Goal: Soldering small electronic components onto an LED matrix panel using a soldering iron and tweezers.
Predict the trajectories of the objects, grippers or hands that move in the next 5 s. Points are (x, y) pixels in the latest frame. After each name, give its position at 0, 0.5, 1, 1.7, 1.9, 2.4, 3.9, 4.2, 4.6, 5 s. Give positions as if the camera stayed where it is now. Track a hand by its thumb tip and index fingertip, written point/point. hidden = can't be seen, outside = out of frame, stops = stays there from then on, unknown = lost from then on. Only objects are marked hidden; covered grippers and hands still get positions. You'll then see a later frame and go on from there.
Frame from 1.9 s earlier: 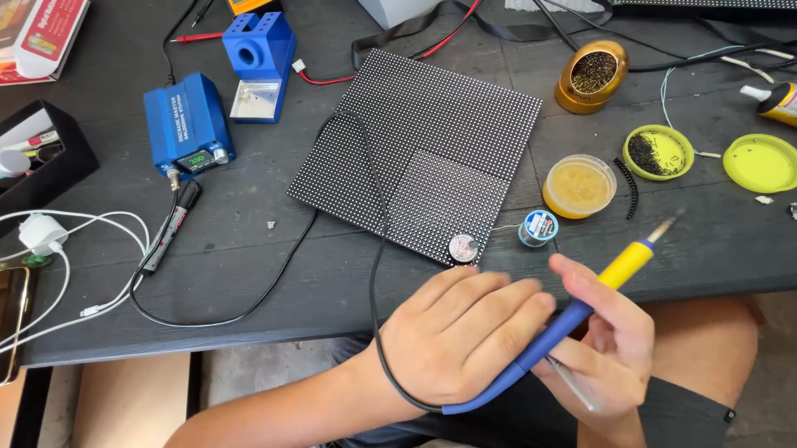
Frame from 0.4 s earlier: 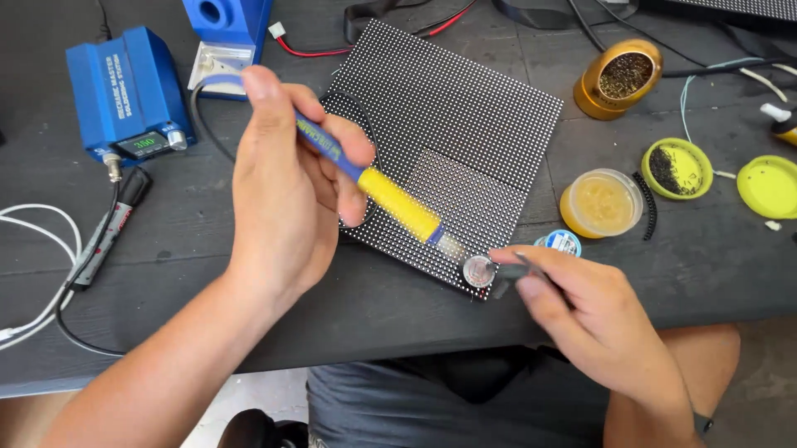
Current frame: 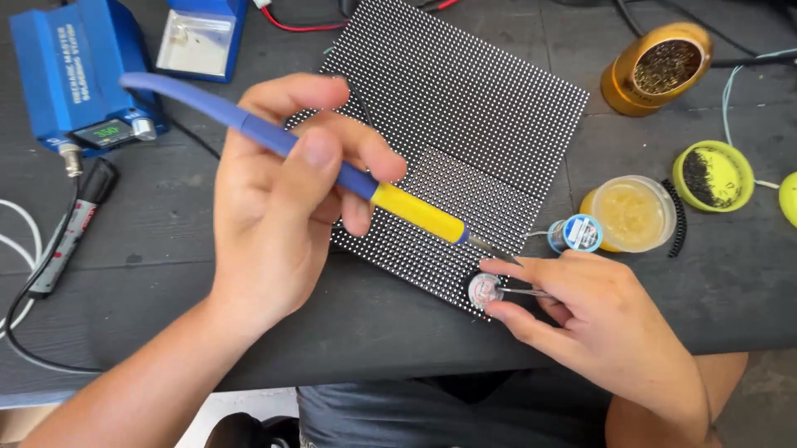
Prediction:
blue and yellow soldering iron: (380, 197) (359, 215) (356, 221) (443, 183) (452, 184) (452, 192) (465, 208) stops
metal tweezers: (533, 292) (543, 261) (544, 255) (566, 255) (564, 255) (556, 258) (603, 256) (637, 253) (619, 265) (580, 267)
small dark spool with white and red label: (486, 290) (503, 259) (503, 250) (508, 257) (507, 258) (507, 249) (494, 230) stops
left hand: (318, 133)/(335, 102) (267, 149)/(296, 145) (299, 192)/(293, 176) (491, 289)/(466, 243) (491, 263)/(473, 241) (467, 250)/(457, 252) (486, 263)/(471, 266) stops
right hand: (491, 312)/(479, 271) (504, 279)/(500, 232) (503, 271)/(501, 219) (501, 282)/(518, 235) (503, 282)/(517, 237) (513, 273)/(511, 221) (600, 255)/(583, 245) (625, 255)/(629, 232) (635, 261)/(606, 246) (586, 262)/(586, 257)

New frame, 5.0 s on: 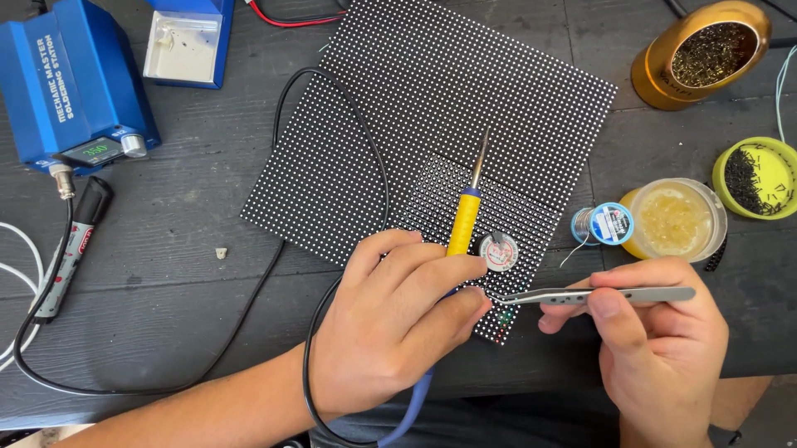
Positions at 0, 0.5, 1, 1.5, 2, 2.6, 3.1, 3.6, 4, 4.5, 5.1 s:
right hand: (602, 292)/(602, 283) (597, 292)/(596, 287) (591, 294)/(596, 291) (579, 299)/(589, 289) (593, 295)/(592, 289) (583, 294)/(587, 293) (577, 292)/(593, 297) (587, 299)/(601, 292) (584, 304)/(596, 292) (576, 306)/(588, 293) (571, 302)/(588, 296)

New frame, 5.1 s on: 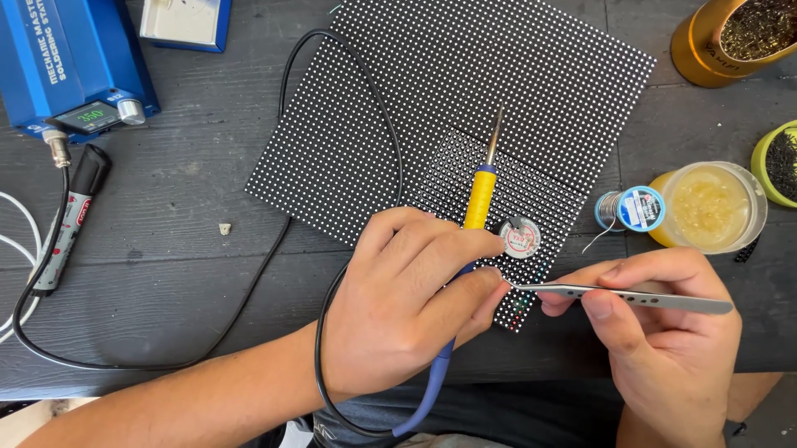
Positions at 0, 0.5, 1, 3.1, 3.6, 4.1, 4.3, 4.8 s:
blue and yellow soldering iron: (476, 218) (475, 218) (475, 218) (440, 385) (448, 377) (457, 369) (460, 365) (465, 362)
left hand: (505, 278)/(488, 280) (506, 279)/(489, 281) (506, 279)/(489, 281) (338, 383)/(327, 379) unknown
right hand: (594, 292)/(613, 287) (590, 295)/(592, 282) (588, 293)/(594, 285) (577, 303)/(593, 282) (586, 303)/(608, 283) stops

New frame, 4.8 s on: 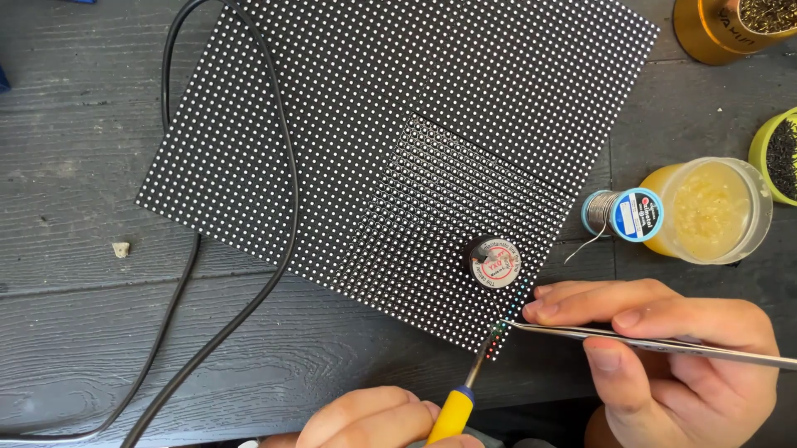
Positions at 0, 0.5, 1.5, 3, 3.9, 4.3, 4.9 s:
blue and yellow soldering iron: (451, 418) (452, 413) (451, 413) (451, 413) (437, 416) (402, 443) (404, 421)
left hand: (453, 427)/(474, 439) (455, 433)/(479, 432) (445, 440)/(478, 436) (444, 433)/(477, 437) outside/(452, 439) outside outside
right hand: (600, 343)/(629, 320) (602, 343)/(632, 320) (600, 345)/(624, 322) (604, 343)/(634, 319) (599, 340)/(638, 319) (599, 337)/(628, 317) (575, 354)/(602, 329)

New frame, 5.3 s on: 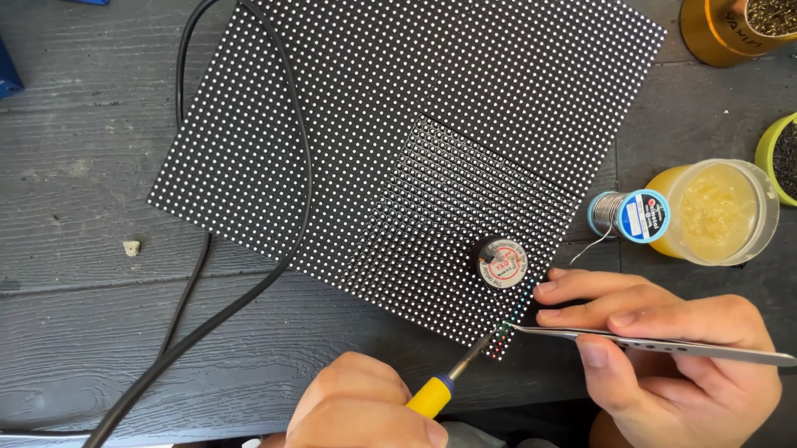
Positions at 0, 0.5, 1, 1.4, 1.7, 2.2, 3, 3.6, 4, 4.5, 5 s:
blue and yellow soldering iron: (427, 401) (420, 418) (444, 422) (451, 417) (453, 415) (451, 413) (454, 403) (452, 402) (453, 408) (455, 402) (455, 400)
left hand: (411, 428)/outside (395, 442)/(456, 426) (494, 444)/(521, 434) (541, 397)/(558, 397) (546, 401)/(563, 404) (568, 377)/(583, 383) (453, 426)/(482, 429) (445, 428)/(480, 428) (383, 437)/(374, 445) (451, 425)/(482, 425) (444, 423)/(481, 426)

